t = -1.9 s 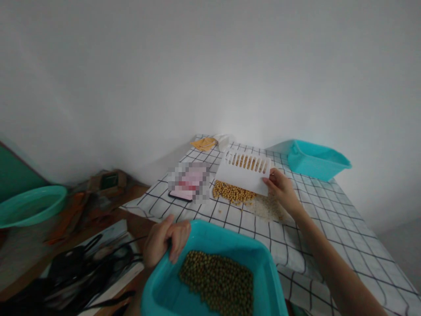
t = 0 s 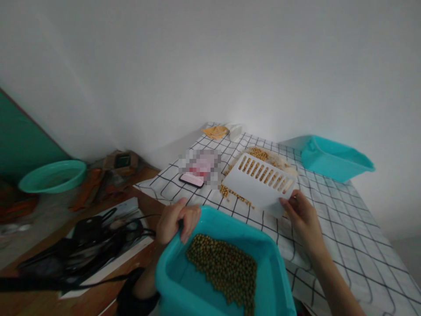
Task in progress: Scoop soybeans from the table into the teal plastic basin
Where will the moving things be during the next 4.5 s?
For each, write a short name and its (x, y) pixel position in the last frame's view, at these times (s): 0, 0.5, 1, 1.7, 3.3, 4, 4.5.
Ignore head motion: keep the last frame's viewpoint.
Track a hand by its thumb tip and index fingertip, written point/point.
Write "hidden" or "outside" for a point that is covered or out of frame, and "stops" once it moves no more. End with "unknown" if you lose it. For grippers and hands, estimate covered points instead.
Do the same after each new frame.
white slotted plastic scraper: (259, 183) (257, 184) (255, 187) (252, 187) (242, 195) stops
teal plastic basin with soybeans: (224, 265) (224, 266) (220, 266) (215, 265) (212, 263) stops
right hand: (281, 200)/(282, 198) (279, 201)/(281, 202) (276, 203)/(279, 207) (271, 201)/(269, 196) (265, 205)/(261, 200) (263, 207)/(257, 201) (265, 204)/(261, 201)

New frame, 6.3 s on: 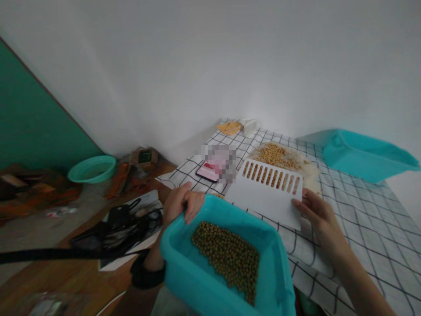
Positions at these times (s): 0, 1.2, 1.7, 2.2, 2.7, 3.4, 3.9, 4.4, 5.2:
white slotted plastic scraper: (266, 191) (255, 195) (258, 187) (249, 187) (252, 184) (292, 180) (278, 183) (288, 180) (288, 179)
teal plastic basin with soybeans: (228, 256) (218, 253) (218, 252) (218, 252) (217, 250) (230, 252) (242, 256) stops
left hand: (191, 183)/(184, 221) (183, 181)/(175, 214) unknown
right hand: (291, 199)/(290, 196) (276, 205)/(268, 198) (280, 200)/(275, 194) (269, 195)/(263, 189) (276, 193)/(268, 187) (315, 195)/(312, 189) (303, 198)/(301, 195) (312, 197)/(311, 194) (311, 197)/(311, 192)

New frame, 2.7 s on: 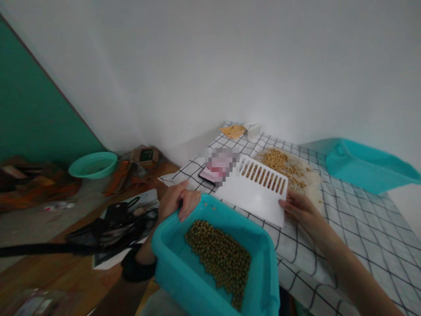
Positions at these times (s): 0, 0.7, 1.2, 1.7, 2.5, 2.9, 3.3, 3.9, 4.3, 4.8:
white slotted plastic scraper: (255, 189) (294, 187) (280, 190) (291, 187) (290, 186) (289, 185) (289, 186) (288, 184) (312, 221) (304, 212)
teal plastic basin with soybeans: (218, 255) (232, 259) (244, 263) (242, 263) (241, 265) (243, 266) (242, 266) (244, 269) (277, 288) (273, 287)
left hand: (189, 183)/(179, 217) (201, 188)/(191, 228) (210, 195)/(204, 238) (208, 197)/(202, 238) (209, 196)/(203, 237) (209, 196)/(202, 238) (209, 195)/(202, 237) (212, 196)/(204, 236) (233, 208)/(230, 258) (230, 206)/(227, 255)
right hand: (279, 200)/(271, 193) (318, 203)/(315, 198) (306, 206)/(303, 203) (314, 206)/(313, 203) (314, 206)/(313, 201) (312, 207)/(311, 203) (311, 207)/(311, 205) (313, 207)/(312, 202) (349, 247)/(343, 235) (341, 231)/(332, 225)

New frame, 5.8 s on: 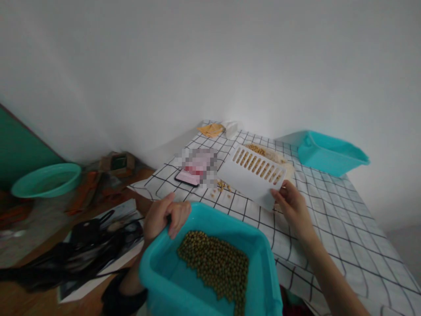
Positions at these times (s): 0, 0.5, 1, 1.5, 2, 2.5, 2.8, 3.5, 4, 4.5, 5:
white slotted plastic scraper: (252, 176) (251, 178) (253, 177) (250, 180) (250, 182) (238, 193) (241, 194) (245, 186) (241, 195) (246, 188) (257, 176)
right hand: (271, 190)/(271, 186) (270, 192)/(270, 188) (271, 193)/(270, 190) (270, 194)/(270, 192) (271, 194)/(271, 193) (262, 198)/(256, 192) (266, 199)/(258, 194) (269, 195)/(264, 187) (265, 203)/(257, 193) (269, 197)/(263, 188) (276, 191)/(274, 182)

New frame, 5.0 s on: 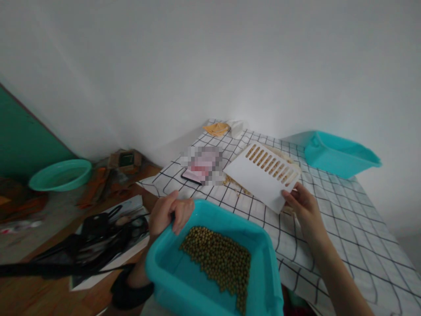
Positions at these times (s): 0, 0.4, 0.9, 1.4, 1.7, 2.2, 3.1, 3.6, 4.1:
white slotted plastic scraper: (262, 176) (264, 176) (261, 175) (259, 176) (267, 176) (291, 204) (264, 203) (276, 192) (270, 192)
teal plastic basin with soybeans: (216, 258) (215, 258) (215, 258) (226, 262) (227, 261) (227, 263) (227, 263) (227, 264) hidden
left hand: (177, 193)/(171, 235) (176, 192)/(171, 234) (178, 191)/(172, 234) (190, 197)/(183, 240) stops
right hand: (282, 191)/(280, 182) (281, 191)/(281, 185) (280, 190)/(280, 188) (278, 191)/(278, 189) (291, 194)/(289, 188) (319, 224)/(315, 216) (292, 214)/(285, 209) (300, 207)/(297, 199) (294, 206)/(290, 199)

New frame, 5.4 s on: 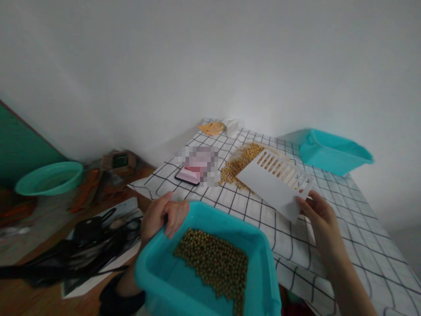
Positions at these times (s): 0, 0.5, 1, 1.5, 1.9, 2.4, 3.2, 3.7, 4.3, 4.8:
white slotted plastic scraper: (275, 183) (285, 187) (280, 199) (297, 187) (297, 185) (293, 187) (292, 189) (280, 194) (269, 206) (282, 194)
teal plastic basin with soybeans: (210, 261) (217, 262) (218, 261) (216, 260) (217, 258) (217, 259) (244, 270) (251, 273) (255, 277) (247, 274)
left hand: (172, 192)/(163, 237) (180, 196)/(171, 240) (178, 193)/(173, 240) (179, 194)/(174, 237) (180, 198)/(174, 240) (181, 197)/(176, 238) (202, 207)/(200, 256) (207, 210)/(207, 261) (207, 210)/(210, 261) (202, 211)/(204, 261)
right hand: (296, 198)/(294, 191) (306, 202)/(306, 197) (308, 211)/(305, 206) (320, 205)/(325, 210) (320, 203)/(320, 203) (316, 204)/(316, 204) (317, 205)/(314, 199) (306, 208)/(300, 201) (300, 217)/(292, 211) (310, 209)/(304, 202)

